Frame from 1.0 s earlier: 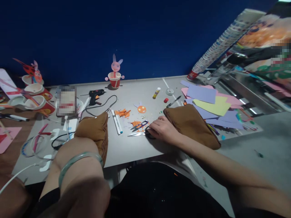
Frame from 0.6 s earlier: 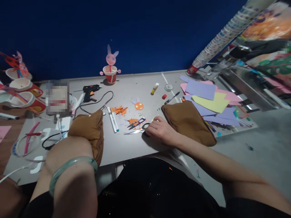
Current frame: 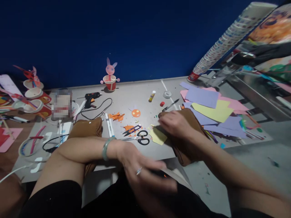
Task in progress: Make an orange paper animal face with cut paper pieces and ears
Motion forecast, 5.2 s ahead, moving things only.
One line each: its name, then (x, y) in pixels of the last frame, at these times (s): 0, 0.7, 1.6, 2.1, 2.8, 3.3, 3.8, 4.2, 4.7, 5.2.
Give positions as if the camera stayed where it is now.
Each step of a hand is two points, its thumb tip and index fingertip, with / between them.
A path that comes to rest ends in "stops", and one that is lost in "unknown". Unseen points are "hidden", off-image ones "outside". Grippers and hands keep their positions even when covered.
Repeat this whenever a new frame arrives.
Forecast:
black pen: (170, 105) (169, 108) (153, 105) (151, 110) (151, 108) stops
left hand: (155, 153)/(160, 146) (147, 133)/(137, 117) (144, 137)/(141, 121) (144, 138)/(141, 122) (146, 135)/(142, 121) (144, 136)/(140, 118) stops
right hand: (160, 120)/(161, 125) (176, 104)/(175, 106) (144, 106)/(145, 105) (141, 110)/(142, 109) stops

